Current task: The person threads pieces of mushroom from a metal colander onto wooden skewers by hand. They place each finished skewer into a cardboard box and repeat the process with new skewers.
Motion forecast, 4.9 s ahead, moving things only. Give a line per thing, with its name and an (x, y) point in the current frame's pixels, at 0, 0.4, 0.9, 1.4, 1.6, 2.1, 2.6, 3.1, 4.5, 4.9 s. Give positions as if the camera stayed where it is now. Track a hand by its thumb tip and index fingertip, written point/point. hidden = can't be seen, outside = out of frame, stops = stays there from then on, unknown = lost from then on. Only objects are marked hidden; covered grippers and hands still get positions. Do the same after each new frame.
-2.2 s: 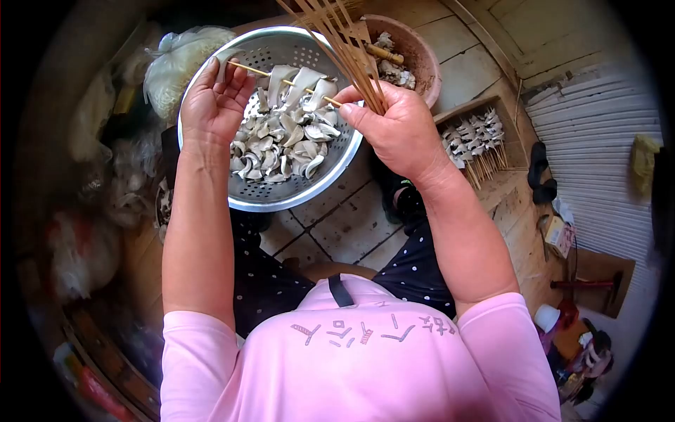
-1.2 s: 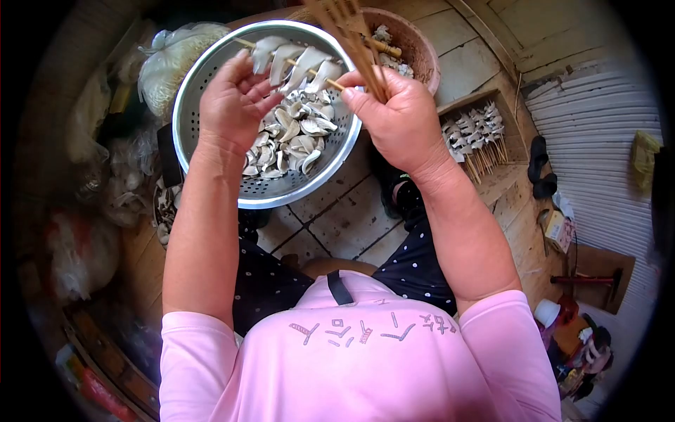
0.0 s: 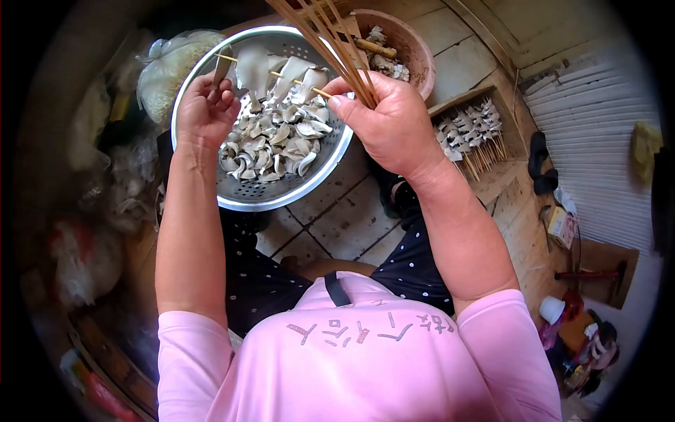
bundle of wooden skewers: (337, 51) (336, 48) (330, 52) (338, 53) (342, 54) (335, 49) (395, 14) (368, 40) (367, 16) (327, 46)
wooden skewer: (276, 74) (273, 72) (275, 82) (280, 80) (280, 80) (279, 77) (351, 18) (354, 56) stops
grey mushroom piece: (249, 65) (246, 65) (245, 73) (251, 72) (252, 73) (249, 70) (330, 5) (342, 46) hidden hidden
grey mushroom piece: (221, 70) (224, 60) (215, 62) (234, 63) (235, 64) (236, 59) outside (335, 39) hidden hidden
left hand: (212, 75)/(221, 79) (207, 66)/(221, 67) (202, 66)/(215, 66) (222, 65)/(233, 68) (225, 66)/(235, 69) (227, 61)/(236, 66) (233, 56)/(246, 57) (254, 60)/(260, 56) (284, 85)/(283, 77) (305, 135)/(302, 123)
right hand: (337, 98)/(332, 97) (332, 97)/(330, 96) (334, 104)/(330, 101) (336, 104)/(331, 100) (337, 104)/(332, 100) (339, 98)/(334, 98) (384, 54)/(381, 55) (372, 76)/(373, 77) (370, 48)/(371, 54) (346, 86)/(348, 93)

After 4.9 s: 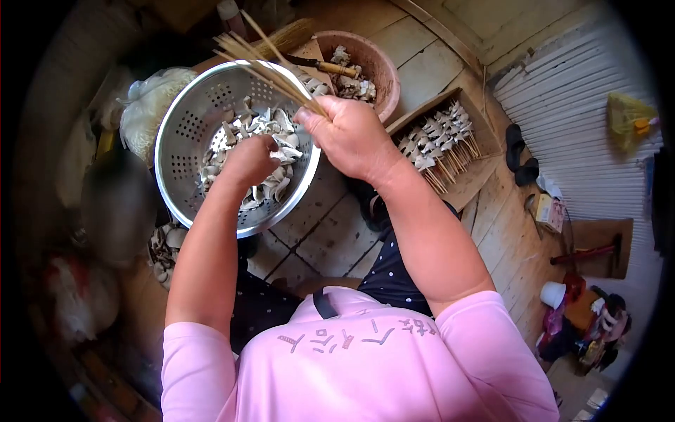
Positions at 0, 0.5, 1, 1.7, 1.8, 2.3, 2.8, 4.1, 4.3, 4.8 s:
bundle of wooden skewers: (282, 80) (271, 82) (263, 85) (266, 101) (264, 101) (265, 101) (269, 100) (293, 64) (286, 63) (280, 79)
wooden skewer: hidden hidden hidden (251, 112) (247, 113) (248, 114) (256, 115) (254, 80) (251, 80) (247, 103)
grey mushroom piece: hidden hidden hidden (213, 93) (210, 92) (201, 92) (231, 96) (282, 88) (278, 87) (278, 106)
left hand: (277, 162)/(274, 150) (267, 133)/(264, 126) (286, 155)/(284, 151) (198, 103)/(203, 102) (195, 103)/(201, 101) (189, 101)/(194, 91) (222, 104)/(227, 100) (280, 133)/(277, 131) (280, 138)/(275, 135) (199, 95)/(210, 97)
right hand: (301, 115)/(306, 121) (296, 114)/(297, 120) (291, 118)/(296, 124) (296, 130)/(298, 136) (294, 131)/(297, 137) (294, 135)/(297, 139) (296, 131)/(301, 136) (303, 101)/(300, 104) (299, 101)/(298, 99) (296, 116)/(301, 122)

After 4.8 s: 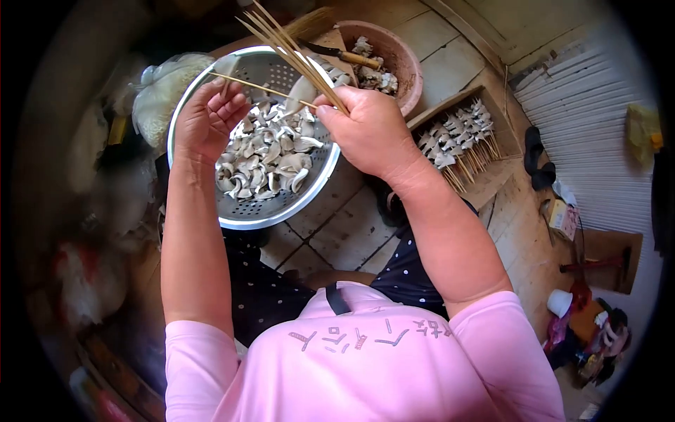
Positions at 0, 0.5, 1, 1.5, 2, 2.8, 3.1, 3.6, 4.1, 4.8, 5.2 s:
bundle of wooden skewers: (304, 65) (288, 72) (298, 69) (303, 69) (329, 53) (307, 57) (290, 71) (282, 72) (294, 76) (311, 63) (301, 65)
wooden skewer: (268, 90) (248, 100) (261, 99) (270, 99) (281, 71) (274, 86) (251, 100) (243, 105) (261, 103) (268, 84) (265, 88)
grey mushroom piece: (301, 94) (287, 104) (298, 100) (301, 101) (313, 79) (304, 88) (288, 102) (281, 105) (294, 104) (302, 89) (300, 92)
grey mushroom piece: (225, 70) (192, 82) (207, 76) (280, 88) (292, 64) (281, 76) (265, 89) (258, 93) (273, 91) (281, 75) (278, 79)
grey mushroom piece: hidden hidden hidden hidden hidden (243, 82) (201, 88) (188, 89) (255, 93) stops
left hand: (216, 80)/(227, 82) (180, 89)/(192, 87) (202, 85)/(211, 86) (269, 99)/(276, 104) (257, 86)/(263, 86) (228, 77)/(236, 75) (188, 90)/(196, 85) (178, 91)/(180, 88) (247, 93)/(246, 89) (269, 160)/(269, 148) (260, 136)/(261, 135)
right hand: (320, 106)/(325, 113) (307, 119)/(309, 117) (318, 116)/(317, 114) (319, 114)/(321, 116) (333, 94)/(330, 93) (325, 103)/(326, 109) (308, 115)/(310, 118) (305, 121)/(305, 120) (313, 121)/(313, 116) (322, 104)/(321, 104) (321, 106)/(318, 104)

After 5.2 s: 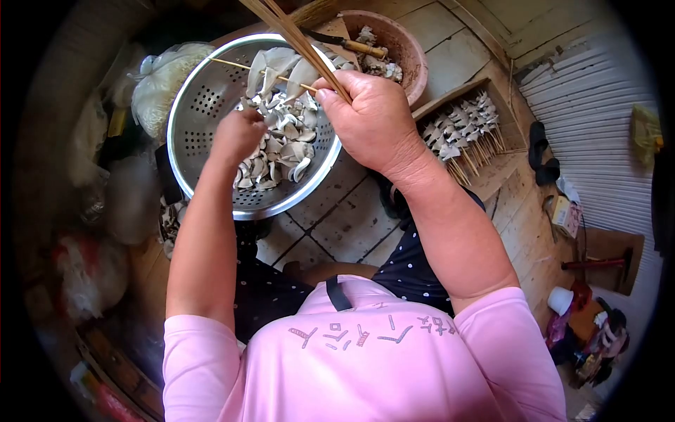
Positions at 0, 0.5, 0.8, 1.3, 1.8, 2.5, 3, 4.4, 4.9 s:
bundle of wooden skewers: (304, 49) (287, 58) (286, 59) (288, 61) (310, 48) (291, 60) (281, 60) (292, 57) (286, 62)
wooden skewer: (266, 73) (249, 91) (248, 91) (257, 91) (266, 72) (258, 91) (249, 96) (256, 98) (257, 95)
grey mushroom piece: (302, 77) (289, 90) (287, 91) (292, 92) (302, 77) (295, 91) stops
grey mushroom piece: (280, 63) (266, 78) (264, 79) (269, 80) (280, 63) (270, 80) stops
grey mushroom piece: (256, 72) (242, 89) (242, 89) (251, 92) (259, 72) (250, 93) (240, 95) (248, 96) (246, 94)
grey mushroom piece: hidden (195, 77) (199, 80) (236, 83) (242, 67) (231, 89) (221, 93) (229, 94) (230, 93)
grey mushroom piece: hidden hidden hidden hidden hidden (217, 95) (195, 81) (210, 85) (228, 78)
left hand: (261, 125)/(262, 124) (185, 84)/(201, 79) (188, 83)/(200, 80) (230, 87)/(235, 90) (258, 115)/(252, 119) (205, 88)/(213, 82) (185, 86)/(194, 72) (203, 84)/(205, 79) (218, 80)/(221, 79)
right hand: (324, 91)/(321, 90) (309, 103)/(310, 106) (308, 105)/(309, 106) (312, 104)/(311, 104) (322, 89)/(320, 89) (317, 102)/(317, 105) (308, 109)/(308, 105) (316, 107)/(312, 104) (311, 105)/(313, 107)

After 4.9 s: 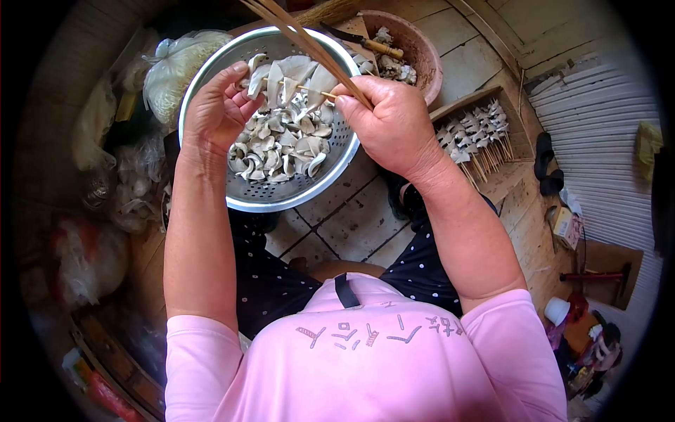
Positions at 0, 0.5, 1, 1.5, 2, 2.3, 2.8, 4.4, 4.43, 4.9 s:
bundle of wooden skewers: (319, 54) (327, 50) (325, 50) (311, 49) (318, 53) (316, 54) (320, 50) (333, 50) (333, 50) (319, 55)
grey mushroom piece: (275, 81) (280, 77) (274, 77) (271, 77) (278, 77) (277, 76) (276, 75) (277, 63) stops
grey mushroom piece: (258, 79) (265, 69) (259, 71) (251, 74) (258, 75) (261, 73) (261, 62) (259, 61) (259, 61) (257, 67)
left hand: (243, 66)/(245, 66) (254, 66)/(257, 61) (245, 63)/(245, 58) (236, 62)/(237, 58) (246, 62)/(246, 61) (251, 67)/(246, 59) (255, 66)/(241, 53) (270, 68)/(259, 64) (271, 68)/(261, 64) (289, 76)/(290, 74)

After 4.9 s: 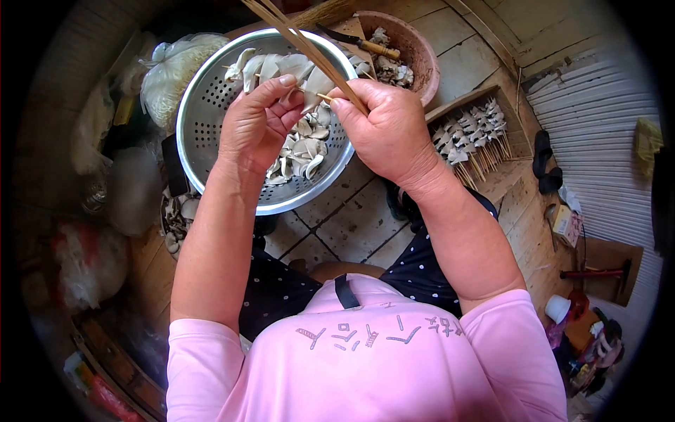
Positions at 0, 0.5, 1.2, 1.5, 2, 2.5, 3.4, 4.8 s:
bundle of wooden skewers: (314, 57) (311, 57) (317, 52) (320, 51) (332, 49) (406, 19) (364, 45) (349, 36)
wooden skewer: (281, 81) (279, 82) (277, 73) (278, 70) (280, 70) (368, 31) (349, 50) hidden
grey mushroom piece: (317, 85) (316, 88) (314, 80) (304, 69) (308, 68) (385, 38) hidden hidden
grey mushroom piece: (294, 69) (289, 69) (286, 62) (285, 58) (288, 57) (372, 29) hidden hidden
grey mushroom piece: (270, 69) (266, 70) (263, 69) (262, 66) (266, 65) (358, 26) hidden hidden
grey mushroom piece: (252, 71) (251, 71) (247, 63) (246, 59) (249, 61) (348, 20) hidden hidden
grey mushroom piece: (239, 64) (239, 66) (233, 56) (230, 55) (235, 55) (338, 13) hidden hidden
left hand: (285, 79)/(286, 76) (280, 79)/(275, 78) (302, 87)/(300, 82) (290, 82)/(292, 80) (293, 81)/(296, 78) (280, 75)/(292, 69) (295, 74)/(304, 68) (299, 120)/(302, 111)
right hand: (339, 101)/(339, 103) (337, 102)/(338, 104) (337, 96)/(336, 98) (338, 96)/(337, 98) (344, 91)/(341, 97) (398, 53)/(395, 56) (371, 75)/(372, 76) (374, 74)/(372, 78)

